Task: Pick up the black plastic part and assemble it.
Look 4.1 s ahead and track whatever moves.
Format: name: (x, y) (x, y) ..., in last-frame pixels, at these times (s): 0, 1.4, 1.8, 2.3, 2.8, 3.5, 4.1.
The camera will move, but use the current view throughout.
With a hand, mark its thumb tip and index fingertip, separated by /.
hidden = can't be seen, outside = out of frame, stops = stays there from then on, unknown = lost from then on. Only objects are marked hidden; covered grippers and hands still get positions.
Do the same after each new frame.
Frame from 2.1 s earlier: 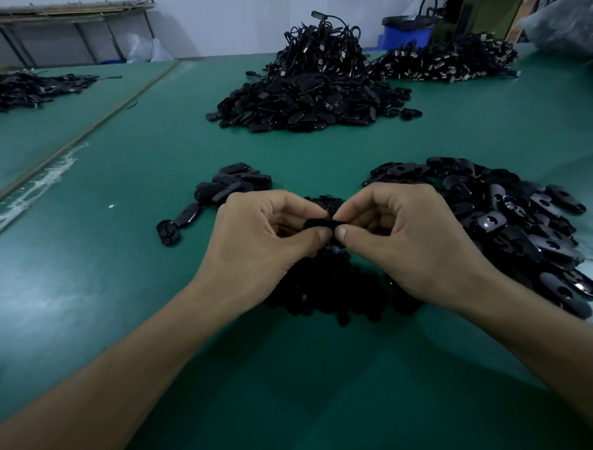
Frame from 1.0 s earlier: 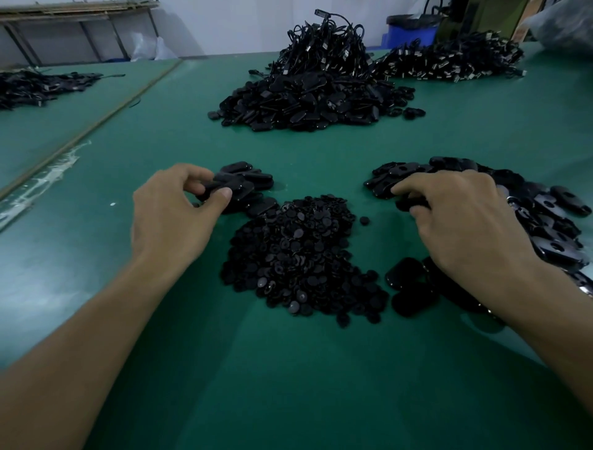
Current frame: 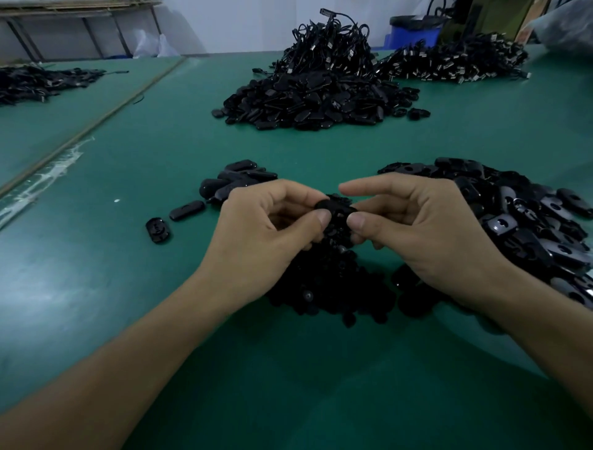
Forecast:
black oval plastic shell: (335, 212) (324, 202) (328, 206) (338, 205) (338, 206) (325, 216) (333, 218)
small round black button: hidden (359, 203) (339, 208) (345, 205) hidden hidden hidden
left hand: (324, 219)/(328, 209) (314, 208)/(320, 193) (324, 215)/(330, 192) (333, 218)/(342, 195) (333, 220)/(345, 203) (327, 221)/(337, 206) (335, 230)/(335, 211)
right hand: (347, 221)/(341, 194) (355, 202)/(359, 204) (337, 213)/(338, 205) (343, 209)/(349, 204) (339, 215)/(363, 211) (342, 214)/(342, 210) (339, 229)/(342, 220)

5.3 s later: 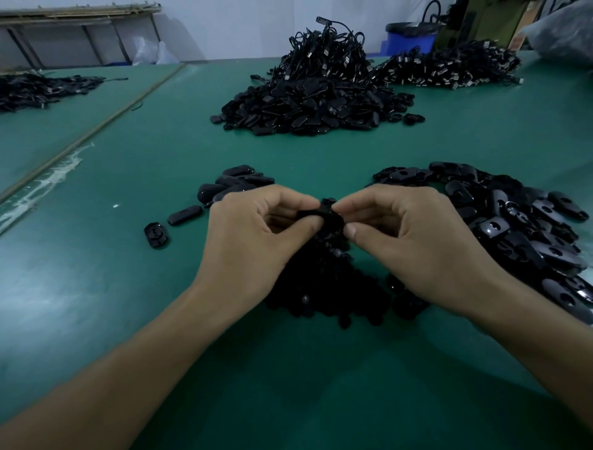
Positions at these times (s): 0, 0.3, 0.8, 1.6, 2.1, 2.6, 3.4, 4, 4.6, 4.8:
black oval plastic shell: (321, 218) (242, 190) (228, 200) (211, 207) stops
black oval plastic shell: hidden hidden (386, 210) (343, 223) (330, 209) (324, 200) (307, 184) (308, 188) (319, 196) (327, 201)
left hand: (318, 220)/(320, 205) (247, 187)/(242, 172) (249, 197)/(234, 196) (321, 211)/(323, 215) (320, 213)/(322, 203) (336, 222)/(329, 208) (307, 193)/(319, 199) (304, 200)/(311, 191) (312, 206)/(314, 189) (319, 213)/(326, 196)
right hand: (344, 226)/(328, 209) (392, 221)/(392, 203) (388, 211)/(373, 207) (328, 233)/(343, 221) (335, 216)/(338, 201) (343, 207)/(343, 200) (336, 256)/(332, 256) (335, 267)/(341, 266) (343, 224)/(334, 212) (343, 217)/(340, 210)

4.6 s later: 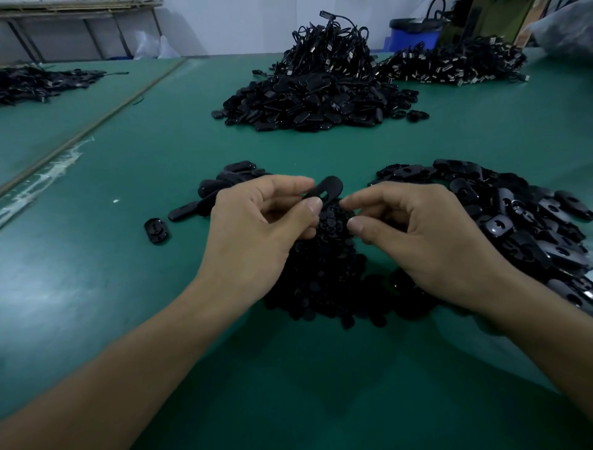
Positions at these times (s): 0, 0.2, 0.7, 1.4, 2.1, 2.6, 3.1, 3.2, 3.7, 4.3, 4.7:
black oval plastic shell: (322, 193) (330, 198) (335, 204) (334, 220) (332, 217) (331, 222) (332, 225) (329, 225) (252, 192) (226, 196) (240, 193)
small round black button: (351, 216) (345, 209) (346, 204) hidden hidden hidden hidden hidden hidden hidden hidden
left hand: (315, 204)/(317, 185) (322, 211)/(330, 194) (333, 216)/(341, 195) (336, 228)/(352, 211) (340, 224)/(345, 210) (339, 232)/(338, 215) (335, 234)/(335, 218) (333, 232)/(332, 220) (249, 191)/(247, 176) (241, 194)/(234, 199) (242, 191)/(234, 185)
right hand: (346, 222)/(337, 210) (347, 214)/(343, 208) (346, 208)/(348, 204) (347, 223)/(349, 221) (347, 225)/(341, 213) (341, 230)/(348, 223) (340, 228)/(347, 224) (338, 229)/(344, 226) (395, 218)/(394, 198) (402, 215)/(386, 210) (382, 219)/(381, 224)

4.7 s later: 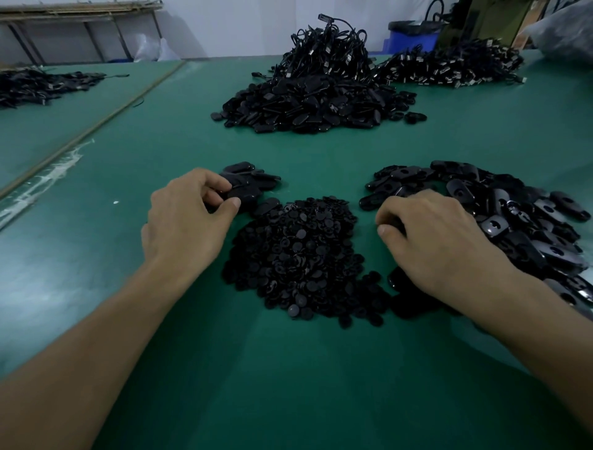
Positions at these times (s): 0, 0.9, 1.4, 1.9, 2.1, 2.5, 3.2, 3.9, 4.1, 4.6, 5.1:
black oval plastic shell: (396, 224) (333, 211) (313, 202) (313, 203) (317, 207) (321, 208) (330, 211) (332, 211) (332, 210) (321, 217) (313, 221)
small round black button: hidden hidden hidden (352, 241) (353, 217) (356, 210) (341, 211) (343, 209) hidden hidden hidden
left hand: (241, 192)/(233, 186) (326, 220)/(327, 206) (302, 204)/(305, 196) (308, 214)/(304, 201) (312, 217)/(310, 203) (318, 219)/(315, 208) (336, 224)/(335, 209) (340, 223)/(342, 205) (343, 223)/(340, 204) (328, 226)/(334, 211) (327, 227)/(327, 216)
right hand: (379, 219)/(378, 224) (349, 211)/(344, 202) (346, 237)/(347, 237) (347, 238)/(357, 249) (349, 215)/(355, 221) (348, 218)/(347, 196) (342, 213)/(335, 207) (344, 212)/(343, 211) (342, 210)/(343, 209) (340, 221)/(337, 217) (337, 228)/(334, 229)

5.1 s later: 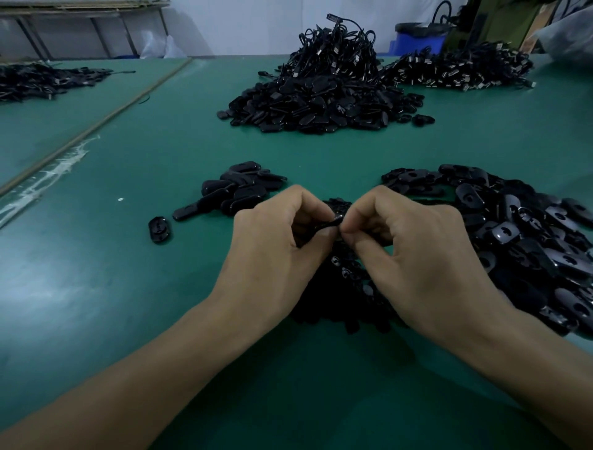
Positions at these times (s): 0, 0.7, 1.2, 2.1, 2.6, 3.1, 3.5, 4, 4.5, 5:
black oval plastic shell: (323, 225) (340, 228) (337, 231) (242, 201) (230, 210) (231, 206) (222, 210) stops
black oval plastic shell: hidden hidden hidden (373, 213) (372, 213) (362, 213) (347, 225) (338, 199) (315, 190) (328, 205)
left hand: (335, 230)/(335, 219) (337, 239)/(334, 222) (336, 243)/(333, 223) (251, 197)/(244, 186) (252, 202)/(243, 194) (252, 204)/(244, 184) (345, 224)/(350, 216) (339, 221)/(336, 203) (311, 201)/(323, 189) (323, 216)/(331, 194)
right hand: (345, 231)/(343, 233) (345, 236)/(345, 228) (342, 237)/(344, 234) (410, 219)/(389, 198) (371, 219)/(355, 208) (363, 221)/(364, 207) (344, 234)/(335, 226) (353, 223)/(358, 202) (352, 250)/(350, 249) (346, 254)/(348, 256)

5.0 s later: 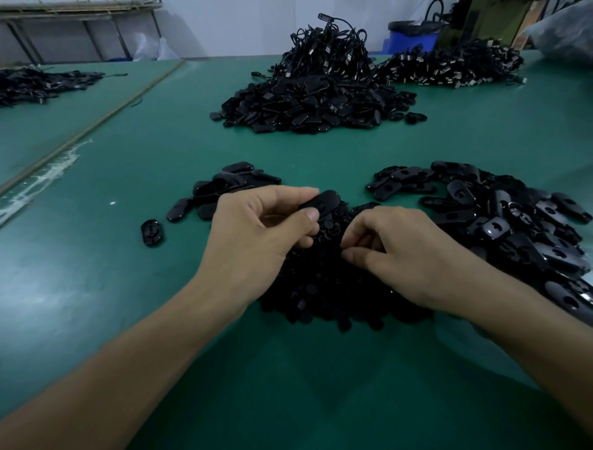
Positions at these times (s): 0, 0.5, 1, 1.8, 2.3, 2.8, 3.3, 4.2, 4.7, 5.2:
black oval plastic shell: (320, 204) (317, 210) (319, 209) (325, 213) (329, 214) (327, 214) (335, 220) (338, 218) (341, 212) (336, 218)
small round black button: (344, 248) (352, 203) (349, 203) (351, 205) (350, 208) (340, 217) hidden hidden hidden hidden
left hand: (315, 215)/(321, 193) (312, 216)/(321, 198) (317, 216)/(323, 197) (323, 223)/(329, 205) (327, 225)/(333, 207) (328, 225)/(333, 206) (332, 232)/(342, 210) (339, 227)/(350, 207) (337, 223)/(346, 199) (337, 230)/(348, 211)
right hand: (339, 252)/(341, 255) (350, 206)/(349, 197) (348, 209)/(350, 197) (347, 210)/(352, 200) (346, 213)/(337, 191) (344, 216)/(333, 212) (344, 222)/(362, 213) (346, 223)/(370, 222) (349, 212)/(375, 211) (345, 216)/(380, 223)

